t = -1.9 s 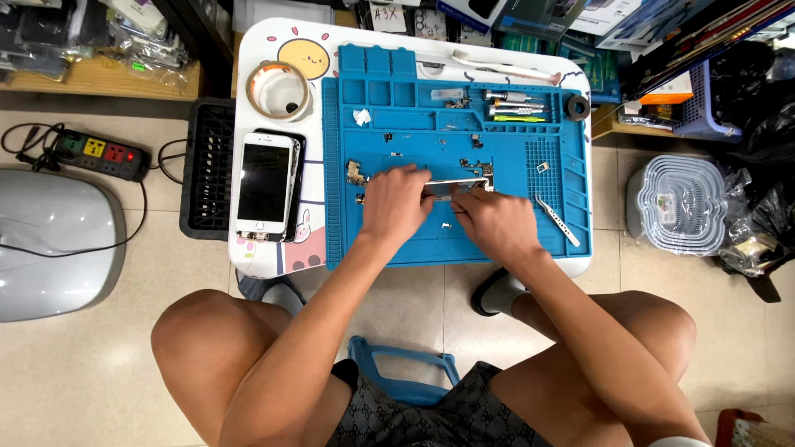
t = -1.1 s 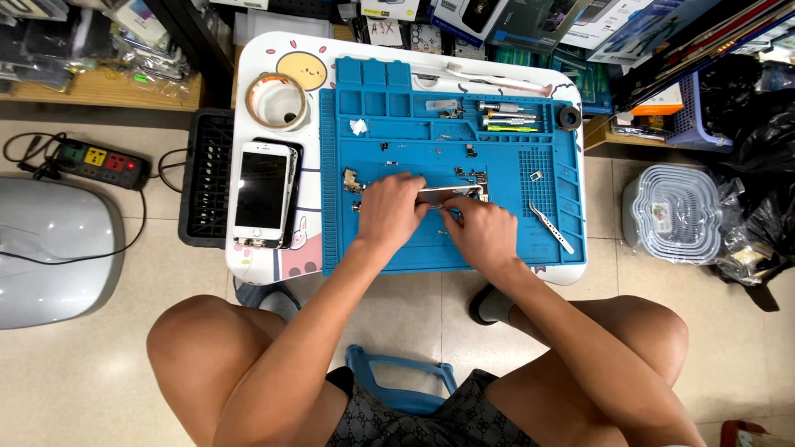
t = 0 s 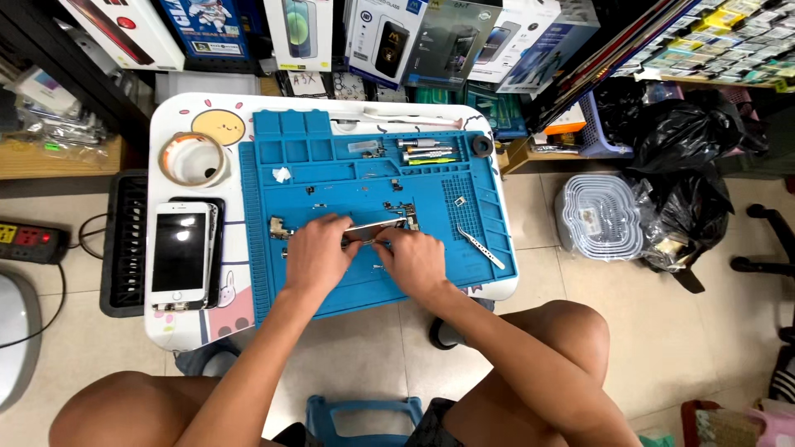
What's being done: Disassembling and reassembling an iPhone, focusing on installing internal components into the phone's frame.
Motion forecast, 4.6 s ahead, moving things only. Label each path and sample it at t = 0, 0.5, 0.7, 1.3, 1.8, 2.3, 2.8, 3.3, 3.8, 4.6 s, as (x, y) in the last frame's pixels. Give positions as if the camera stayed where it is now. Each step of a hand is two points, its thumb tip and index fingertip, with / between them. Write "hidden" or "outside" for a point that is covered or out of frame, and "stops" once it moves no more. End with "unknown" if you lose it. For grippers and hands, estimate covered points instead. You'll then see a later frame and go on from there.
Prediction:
rose-gold iPhone frame: (371, 231) (374, 229) (369, 230) (368, 228) (374, 229) (366, 223) (364, 225) (360, 216) (364, 228) (363, 211)
left hand: (356, 245)/(349, 237) (352, 243)/(346, 237) (351, 243)/(347, 232) (350, 245)/(345, 234) (350, 241)/(346, 238) (358, 237)/(340, 247) (366, 236)/(329, 256) (369, 232)/(328, 253) (371, 240)/(331, 256) (356, 232)/(349, 225)
right hand: (380, 246)/(382, 240) (382, 246)/(381, 243) (380, 247)/(380, 242) (378, 244)/(378, 241) (383, 247)/(385, 240) (380, 238)/(382, 231) (382, 241)/(382, 235) (380, 235)/(383, 232) (383, 241)/(389, 242) (380, 227)/(379, 225)

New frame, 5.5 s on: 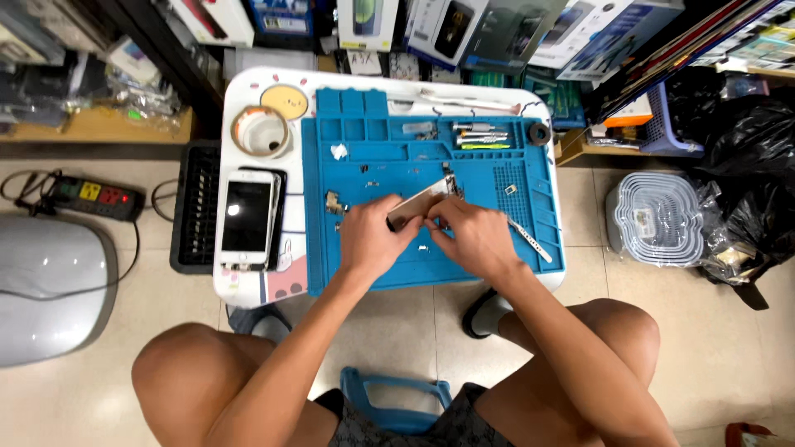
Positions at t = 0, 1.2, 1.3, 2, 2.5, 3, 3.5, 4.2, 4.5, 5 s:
rose-gold iPhone frame: (420, 204) (356, 151) (355, 152) (424, 211) (438, 201) (428, 203) (417, 206) (413, 213) stops
precision screwdriver with dark grip: hidden (424, 158) (423, 157) (483, 204) (499, 209) (487, 211) (502, 203) (522, 193) (512, 205) (501, 217)
left hand: (419, 220)/(403, 224) (346, 194)/(331, 161) (344, 195)/(328, 164) (397, 223)/(408, 205) (395, 194)/(397, 185) (386, 199)/(386, 189) (391, 213)/(395, 195) (382, 217)/(385, 215) stops
right hand: (430, 224)/(433, 221) (429, 157)/(429, 154) (429, 157)/(427, 154) (454, 201)/(470, 214) (468, 196)/(489, 222) (465, 202)/(477, 220) (456, 200)/(459, 200) (522, 188)/(511, 183) (513, 208)/(506, 200) (485, 216)/(475, 208)

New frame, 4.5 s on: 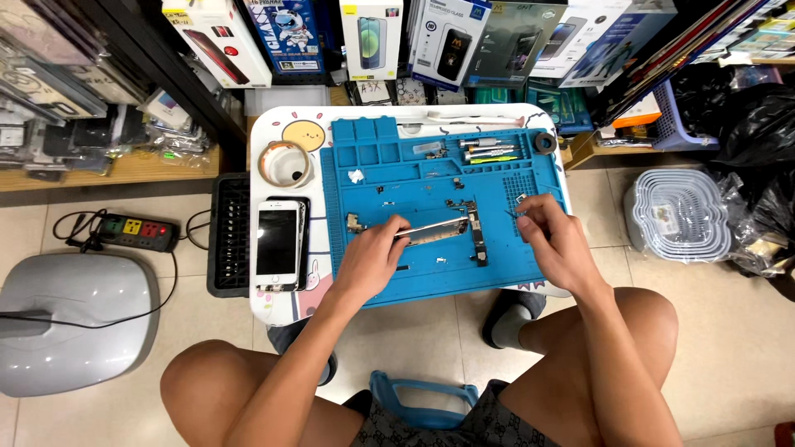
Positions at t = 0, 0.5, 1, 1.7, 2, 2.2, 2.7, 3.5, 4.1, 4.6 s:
rose-gold iPhone frame: (432, 232) (430, 233) (426, 233) (416, 234) stops
precision screwdriver with dark grip: (524, 216) (514, 228) (472, 206) (434, 226) (429, 230) (431, 231) (433, 228) (416, 226) stops
left hand: (405, 235)/(407, 233) (405, 235)/(406, 233) (403, 236)/(409, 226) (395, 237)/(410, 221) (394, 237)/(411, 222) (392, 239)/(412, 222) (388, 243)/(413, 218) (388, 245)/(413, 214) (389, 245)/(414, 215) (398, 241)/(413, 215)
right hand: (526, 219)/(518, 212) (499, 229)/(488, 221) (466, 209)/(464, 207) (421, 225)/(425, 225) (419, 232)/(424, 230) (420, 232)/(424, 230) (421, 228)/(424, 227) (419, 225)/(416, 224) (420, 228)/(422, 223) (413, 233)/(418, 223)

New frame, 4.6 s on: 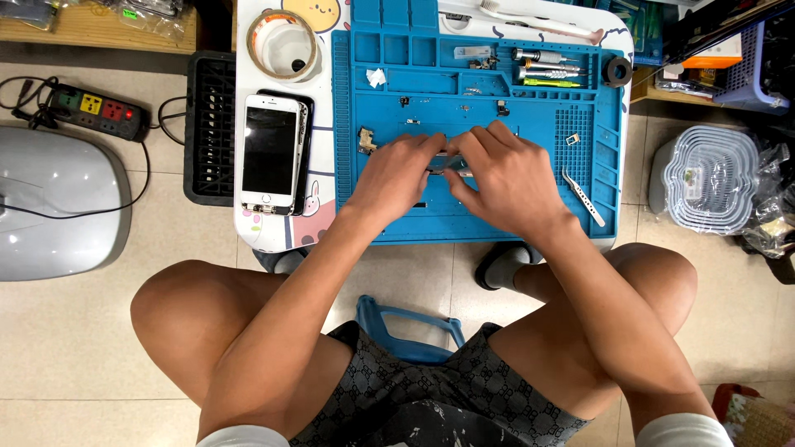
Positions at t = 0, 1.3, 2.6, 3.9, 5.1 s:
precision screwdriver with dark grip: (453, 161) (490, 158) (477, 159) (451, 158) (474, 158)
right hand: (448, 165)/(455, 153) (479, 156)/(483, 148) (466, 156)/(471, 151) (452, 152)/(457, 158) (466, 155)/(467, 145)

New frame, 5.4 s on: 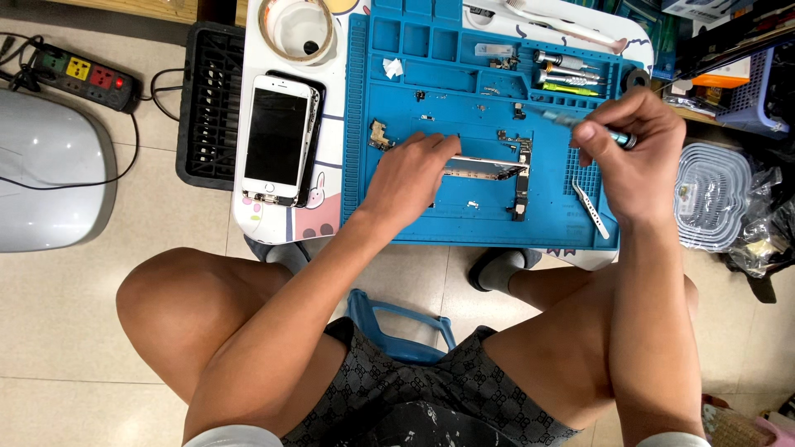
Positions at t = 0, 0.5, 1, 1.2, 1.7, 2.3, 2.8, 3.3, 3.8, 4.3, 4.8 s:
precision screwdriver with dark grip: (593, 129) (549, 82) (541, 88) (538, 90) (531, 96) (533, 98) (548, 134) (444, 266) (431, 262) (466, 223) (508, 176)
left hand: (435, 168)/(453, 155) (424, 165)/(445, 161) (437, 170)/(452, 162) (439, 168)/(453, 156) (442, 167)/(452, 159) (441, 168)/(451, 159) (439, 168)/(452, 155) (443, 170)/(453, 155) (441, 172)/(454, 155) (436, 167)/(459, 153) (417, 181)/(460, 146)
right hand: (574, 123)/(592, 129) (557, 100)/(551, 83) (539, 93)/(534, 84) (536, 88)/(525, 80) (526, 89)/(526, 85) (526, 93)/(530, 89) (538, 119)/(534, 121) (440, 247)/(447, 247) (431, 242)/(439, 246) (588, 153)/(581, 149) (508, 187)/(509, 168)

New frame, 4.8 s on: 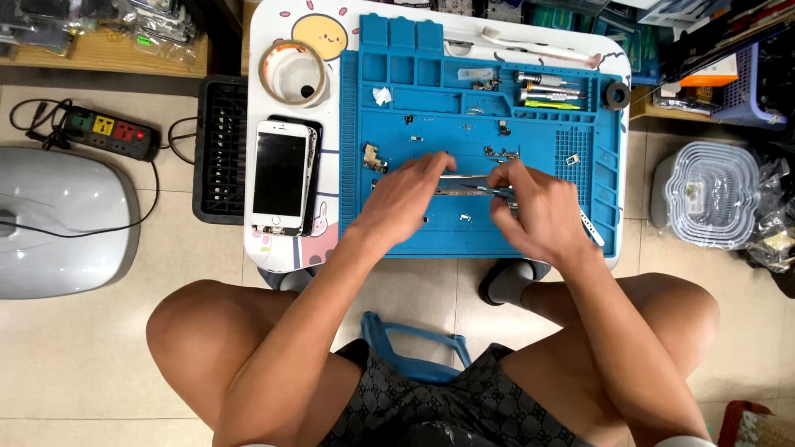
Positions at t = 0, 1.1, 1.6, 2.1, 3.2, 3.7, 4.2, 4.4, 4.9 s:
rose-gold iPhone frame: (457, 185) (445, 186) (443, 185) (443, 188) (440, 188) (439, 186) (439, 187) (447, 188) (447, 191)
precision screwdriver with dark grip: (497, 192) (464, 181) (463, 180) (459, 182) (441, 182) (442, 179) (447, 179) (447, 180) (449, 186)
left hand: (413, 204)/(449, 168) (414, 206)/(445, 162) (414, 205)/(446, 158) (414, 202)/(447, 161) (408, 200)/(435, 155) stops
right hand: (498, 202)/(497, 184) (445, 182)/(452, 181) (444, 182)/(451, 181) (442, 180)/(451, 180) (434, 181)/(436, 174) (446, 179)/(444, 171) (447, 176)/(445, 171) (441, 182)/(445, 172) (452, 190)/(444, 178)

